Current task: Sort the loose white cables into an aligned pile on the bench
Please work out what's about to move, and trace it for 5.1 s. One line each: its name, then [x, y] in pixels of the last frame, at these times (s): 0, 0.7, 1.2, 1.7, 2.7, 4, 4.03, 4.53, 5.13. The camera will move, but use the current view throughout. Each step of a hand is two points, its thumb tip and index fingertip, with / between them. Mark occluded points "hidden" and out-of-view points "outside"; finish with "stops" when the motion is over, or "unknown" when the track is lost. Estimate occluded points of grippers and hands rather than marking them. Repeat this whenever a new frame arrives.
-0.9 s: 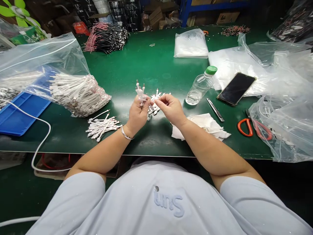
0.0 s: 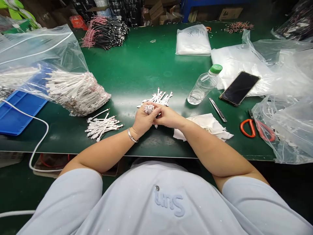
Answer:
bundle of short white cables: [150, 110] [151, 112] [164, 101] [156, 110] [153, 115] [152, 120] [151, 119] [153, 120] [158, 118]
left hand: [163, 108]/[156, 107] [164, 115]/[162, 110] [143, 97]/[164, 110] [150, 107]/[153, 93] [155, 129]/[157, 98] [158, 130]/[165, 117] [158, 129]/[165, 115] [160, 116]/[165, 114] [160, 117]/[165, 114]
right hand: [151, 123]/[143, 108] [149, 125]/[146, 123] [152, 103]/[154, 109] [146, 112]/[149, 117] [141, 119]/[145, 122] [143, 125]/[139, 120] [143, 124]/[138, 120] [141, 128]/[142, 128] [150, 130]/[148, 130]

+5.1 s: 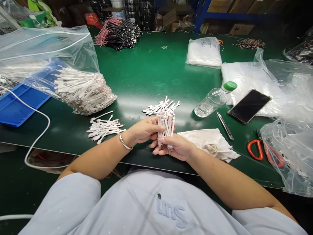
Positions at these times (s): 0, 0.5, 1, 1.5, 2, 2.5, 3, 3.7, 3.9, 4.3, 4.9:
bundle of short white cables: [166, 129] [166, 127] [166, 126] [165, 131] [161, 135] [156, 124] [156, 125] [158, 124] stops
left hand: [169, 130]/[173, 125] [169, 123]/[169, 123] [169, 122]/[168, 124] [170, 126]/[175, 125] [169, 124]/[172, 128] [157, 113]/[161, 113] [158, 114]/[161, 113] [159, 113]/[162, 112] [158, 113]/[163, 112] stops
right hand: [156, 141]/[153, 140] [156, 136]/[154, 133] [157, 133]/[154, 131] [157, 139]/[153, 138] [156, 146]/[152, 147] [162, 131]/[166, 129] [164, 131]/[169, 133] [166, 125]/[169, 129] [165, 128]/[167, 130] [163, 132]/[164, 134] [163, 128]/[170, 135]

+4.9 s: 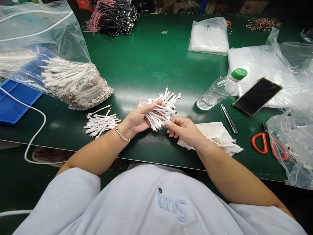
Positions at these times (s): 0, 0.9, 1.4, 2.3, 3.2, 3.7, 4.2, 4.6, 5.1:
bundle of short white cables: [157, 116] [159, 115] [159, 116] [160, 116] [164, 117] [163, 118] [163, 119] stops
left hand: [157, 104]/[162, 103] [157, 104]/[163, 100] [158, 104]/[166, 101] [157, 102]/[167, 100] [158, 103]/[168, 98] [157, 103]/[167, 102] [156, 103]/[168, 102] stops
right hand: [162, 122]/[170, 130] [165, 121]/[161, 128] [162, 125]/[162, 131] [161, 127]/[164, 134] [174, 137]/[173, 139] [160, 127]/[160, 132] [158, 129]/[158, 132] [155, 130]/[149, 139] [155, 134]/[146, 138]

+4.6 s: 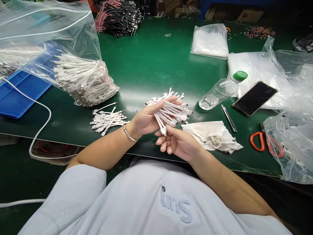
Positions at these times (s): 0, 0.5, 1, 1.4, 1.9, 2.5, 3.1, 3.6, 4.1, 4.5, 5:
bundle of short white cables: [170, 116] [171, 117] [170, 117] [170, 117] [171, 121] [170, 124] [177, 128] [178, 121] [178, 123] [176, 124] [173, 124]
left hand: [165, 100]/[176, 99] [165, 102]/[178, 100] [165, 102]/[178, 100] [165, 102]/[179, 100] [170, 106]/[182, 109] [177, 116]/[189, 120] [178, 164]/[194, 121] [178, 128]/[172, 91] [174, 106]/[173, 108] [173, 105]/[173, 108] [175, 111]/[169, 117]
right hand: [162, 126]/[156, 134] [162, 130]/[154, 133] [168, 123]/[164, 124] [157, 133]/[160, 133] [182, 121]/[158, 147] [189, 122]/[155, 147] [167, 139]/[162, 133] [167, 133]/[162, 133] [166, 135]/[161, 133] [164, 137]/[158, 134] [163, 135]/[158, 133]

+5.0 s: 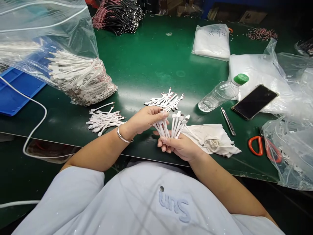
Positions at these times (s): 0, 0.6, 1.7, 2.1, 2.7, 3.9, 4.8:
bundle of short white cables: [171, 127] [175, 125] [177, 123] [178, 122] [179, 123] [161, 140] [157, 139]
left hand: [173, 114]/[167, 120] [171, 119]/[167, 112] [169, 113]/[164, 106] [166, 117]/[164, 101] [166, 118]/[166, 106] [172, 127]/[178, 118] [173, 126]/[174, 125]
right hand: [160, 138]/[155, 135] [165, 130]/[164, 136] [170, 123]/[166, 125] [172, 122]/[167, 122] [170, 124]/[166, 123] [158, 153]/[159, 158] [156, 152]/[159, 158]

